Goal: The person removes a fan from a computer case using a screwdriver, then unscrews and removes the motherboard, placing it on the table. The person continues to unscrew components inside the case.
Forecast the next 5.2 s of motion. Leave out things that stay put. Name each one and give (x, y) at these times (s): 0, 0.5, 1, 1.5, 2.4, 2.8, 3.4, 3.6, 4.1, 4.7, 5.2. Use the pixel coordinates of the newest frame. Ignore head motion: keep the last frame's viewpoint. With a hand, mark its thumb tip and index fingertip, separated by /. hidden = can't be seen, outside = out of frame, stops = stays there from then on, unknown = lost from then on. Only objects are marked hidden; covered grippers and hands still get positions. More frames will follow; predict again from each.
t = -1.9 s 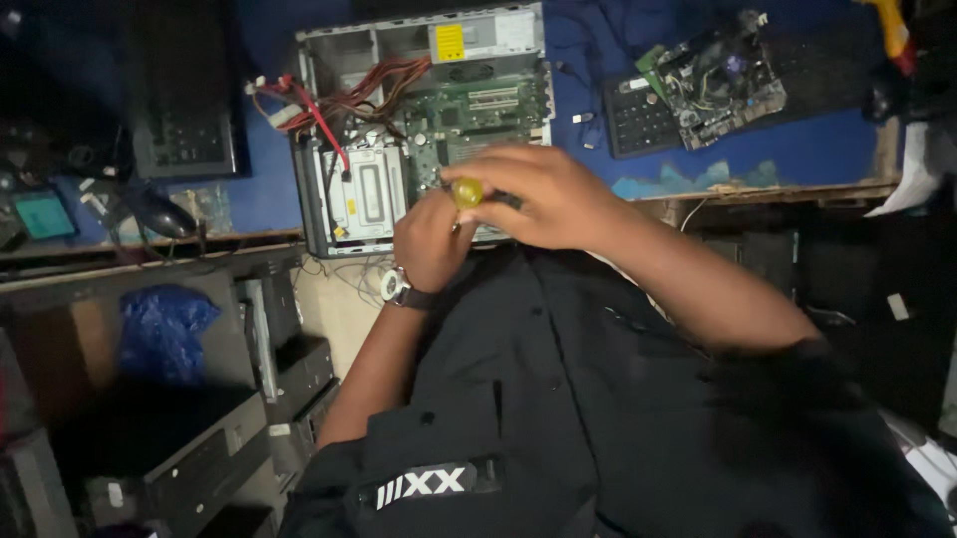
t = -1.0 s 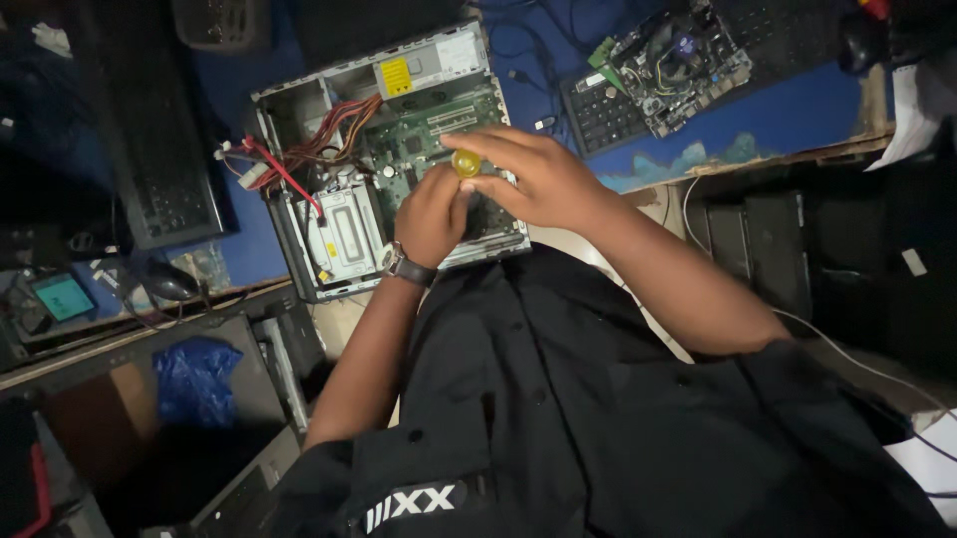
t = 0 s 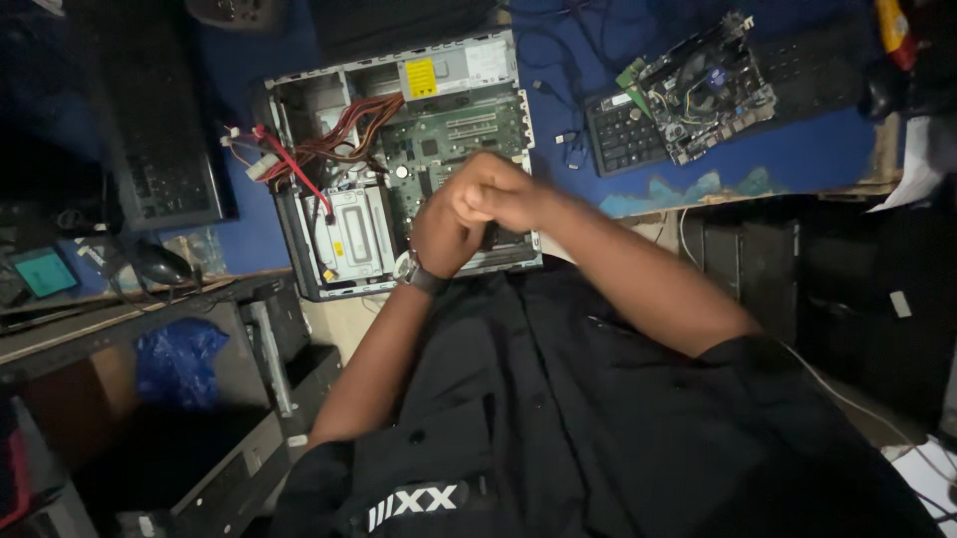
yellow-handled screwdriver: (473, 203) (478, 184) (465, 161) (463, 182) (460, 187) (462, 185) (464, 183) (465, 183) hidden hidden (485, 165)
left hand: (484, 206)/(481, 183) (482, 197)/(480, 184) (468, 189)/(467, 169) (476, 197)/(477, 185) (470, 199)/(466, 178) (480, 208)/(479, 198) (479, 204)/(475, 186) (474, 195)/(472, 180) (482, 193)/(483, 182) (486, 194)/(486, 178) (482, 193)/(483, 185)
right hand: (469, 195)/(492, 216) (436, 213)/(465, 180) (452, 163)/(459, 135) (447, 144)/(459, 196) (398, 231)/(445, 180) (434, 190)/(469, 206) (440, 166)/(463, 194) (453, 142)/(450, 176) (450, 132)/(468, 181) (445, 150)/(467, 180) (438, 164)/(457, 175)

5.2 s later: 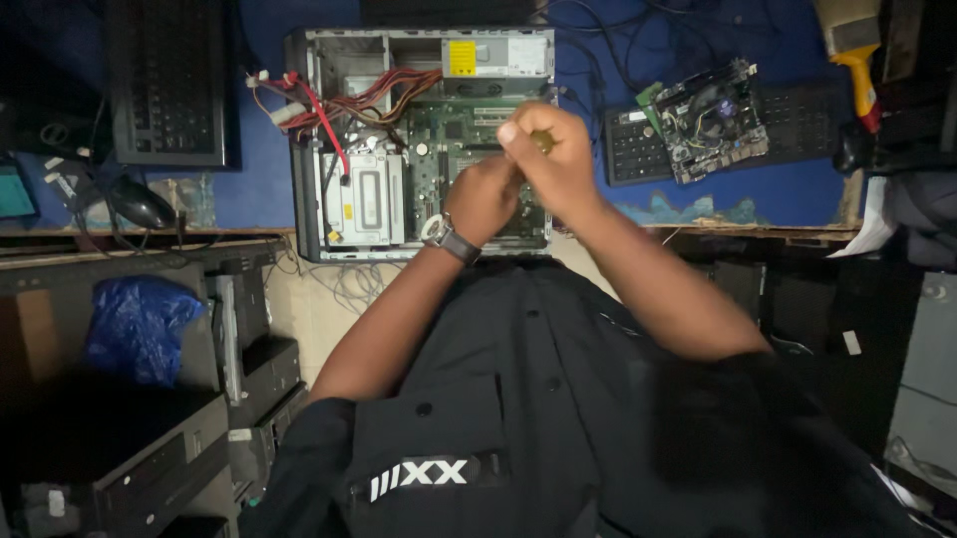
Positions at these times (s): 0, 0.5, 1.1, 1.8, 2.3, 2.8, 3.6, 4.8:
yellow-handled screwdriver: (535, 146) (532, 154) (528, 164) (334, 220) (323, 210) (322, 203) (385, 184) (530, 172)
black CPU cooling fan: (523, 217) (523, 217) (523, 217) (484, 207) (482, 208) (528, 177) (650, 38) hidden
left hand: (518, 177)/(521, 169) (521, 183)/(521, 174) (522, 182)/(521, 164) (371, 207)/(363, 202) (355, 212)/(347, 205) (351, 212)/(343, 200) (384, 231)/(382, 216) (514, 197)/(519, 177)
right hand: (503, 133)/(515, 148) (536, 136)/(529, 171) (555, 161)/(557, 111) (493, 239)/(490, 172) (495, 234)/(491, 177) (525, 205)/(562, 150) (625, 65)/(669, 33) (521, 192)/(526, 126)

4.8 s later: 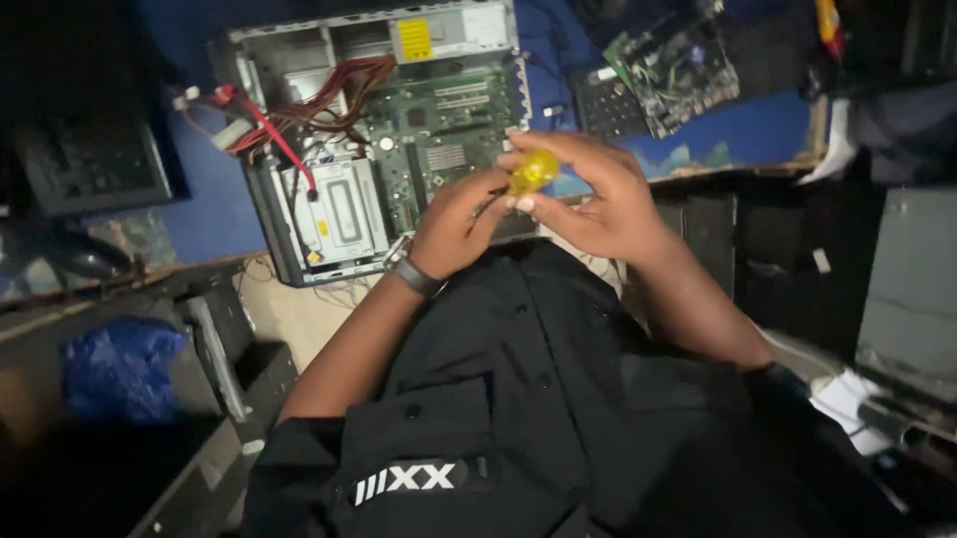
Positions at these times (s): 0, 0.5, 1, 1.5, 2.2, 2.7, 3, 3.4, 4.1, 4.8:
yellow-handled screwdriver: (526, 176) (561, 199) (561, 201) (559, 214) (570, 242) (539, 236) (527, 228) (529, 231) (523, 229) (514, 230)
left hand: (511, 200)/(513, 178) (532, 213)/(543, 192) (533, 215)/(543, 196) (534, 219)/(540, 205) (536, 231)/(545, 217) (517, 239)/(535, 223) (518, 231)/(528, 220) (518, 234)/(527, 224) (527, 231)/(534, 214) (527, 232)/(536, 213)
right hand: (522, 202)/(520, 135) (554, 211)/(557, 185) (551, 212)/(555, 192) (548, 229)/(556, 196) (564, 232)/(563, 244) (526, 249)/(535, 236) (551, 275)/(532, 240) (554, 272)/(513, 226) (541, 268)/(548, 219) (543, 266)/(531, 243)

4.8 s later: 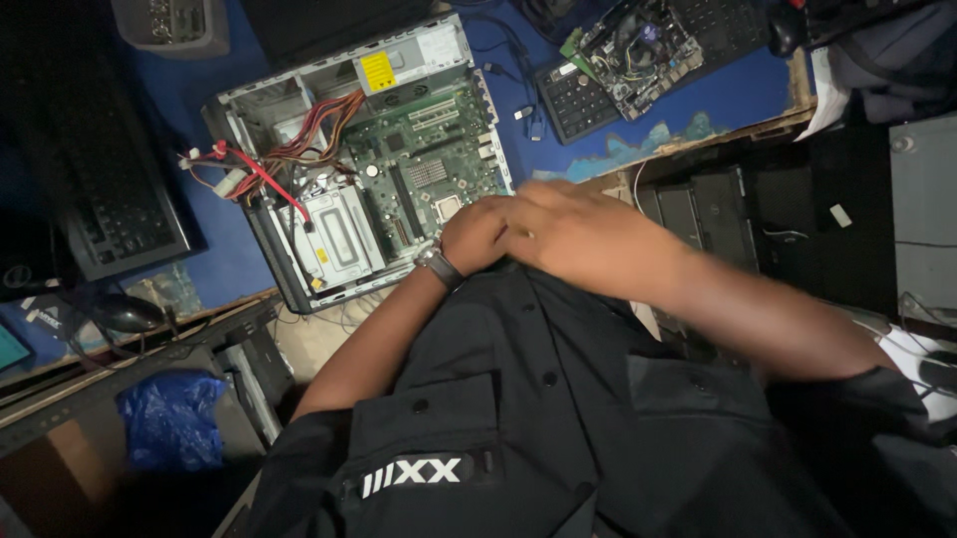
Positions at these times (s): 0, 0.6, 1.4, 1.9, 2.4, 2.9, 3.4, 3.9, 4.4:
yellow-handled screwdriver: (504, 232) (499, 234) (390, 275) (396, 262) (418, 264) (411, 273) (400, 266) (400, 248) (403, 245)
small metal screw: hidden hidden (514, 229) (622, 156) hidden hidden hidden hidden hidden
left hand: (519, 232)/(526, 212) (517, 226)/(523, 222) (454, 251)/(459, 244) (461, 231)/(454, 216) (449, 238)/(421, 234) (440, 238)/(415, 231) (417, 266)/(412, 249) (418, 255)/(409, 228) (420, 253)/(412, 222)
right hand: (527, 264)/(511, 243) (590, 216)/(562, 187) (537, 205)/(518, 214) (627, 152)/(624, 152) (751, 85)/(760, 90) (694, 68)/(696, 65) (410, 288)/(369, 258) (395, 269)/(372, 245) (400, 266)/(378, 241)

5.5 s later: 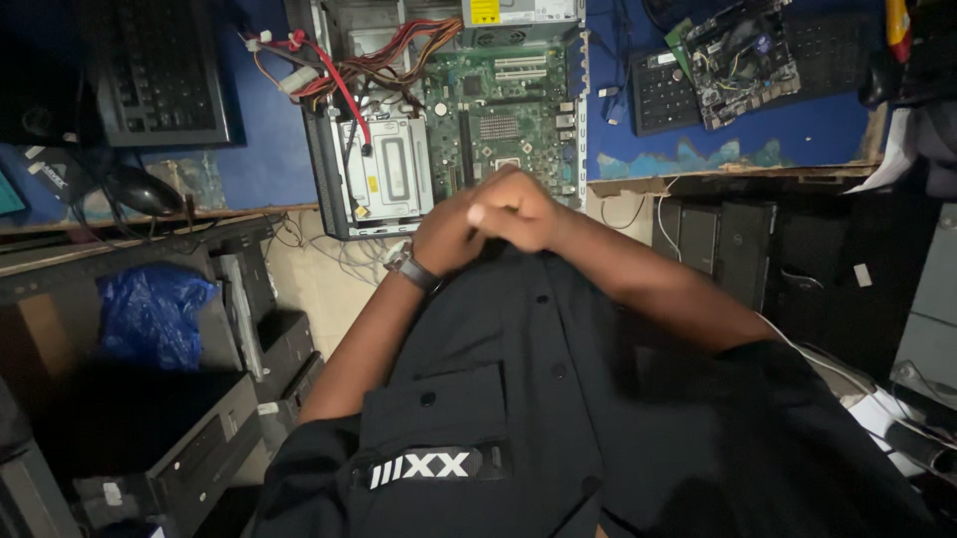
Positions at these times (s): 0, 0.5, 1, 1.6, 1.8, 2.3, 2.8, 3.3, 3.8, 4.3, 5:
yellow-handled screwdriver: hidden hidden (493, 217) hidden hidden hidden hidden (460, 224) (468, 222) (512, 212) (531, 220)
small metal screw: hidden hidden hidden hidden hidden hidden hidden hidden (594, 210) (737, 171) (820, 153)
left hand: (485, 226)/(501, 190) (487, 217)/(491, 205) (488, 214)/(479, 198) (490, 221)/(493, 196) (493, 223)/(494, 200) (491, 222)/(493, 206) (489, 222)/(493, 205) (477, 216)/(487, 204) (520, 219)/(521, 207) (563, 211)/(561, 200) (566, 210)/(561, 201)
right hand: (477, 206)/(497, 227) (492, 238)/(491, 209) (511, 242)/(485, 219) (505, 238)/(481, 225) (491, 239)/(496, 209) (500, 247)/(480, 213) (502, 244)/(479, 235) (596, 195)/(588, 173) (602, 201)/(574, 207) (717, 178)/(719, 180) (805, 152)/(813, 159)

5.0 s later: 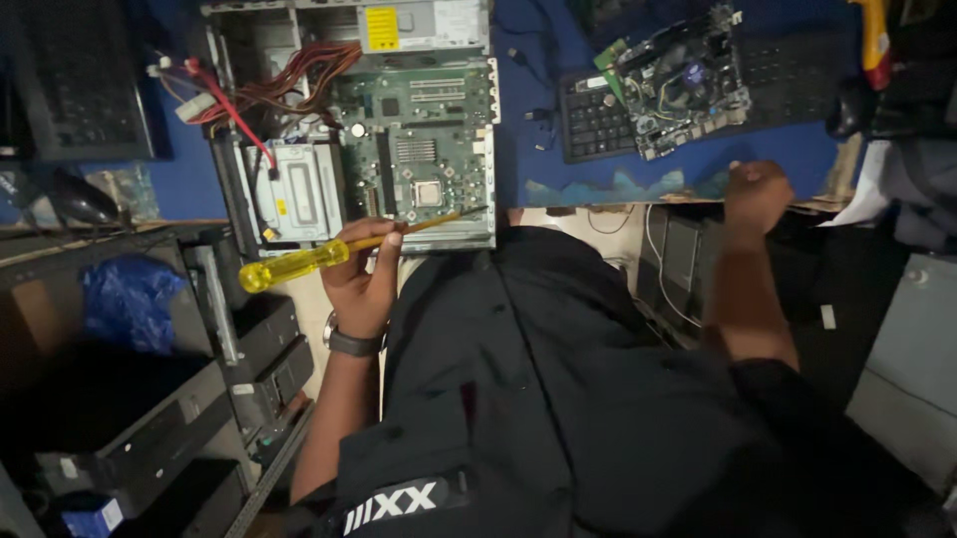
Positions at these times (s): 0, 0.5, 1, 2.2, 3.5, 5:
yellow-handled screwdriver: (353, 248) (326, 240) (382, 134) (410, 117) (398, 119) hidden
small metal screw: (734, 166) (650, 179) stops
left hand: (397, 237)/(388, 228) (365, 220)/(359, 210) (391, 150)/(395, 118) (413, 130)/(416, 113) (413, 136)/(417, 107) (411, 116)/(415, 104)
right hand: (737, 161)/(746, 168) (649, 139)/(653, 130) (338, 160)/(314, 101) (377, 136)/(370, 89) (387, 103)/(388, 130) (355, 129)/(341, 109)

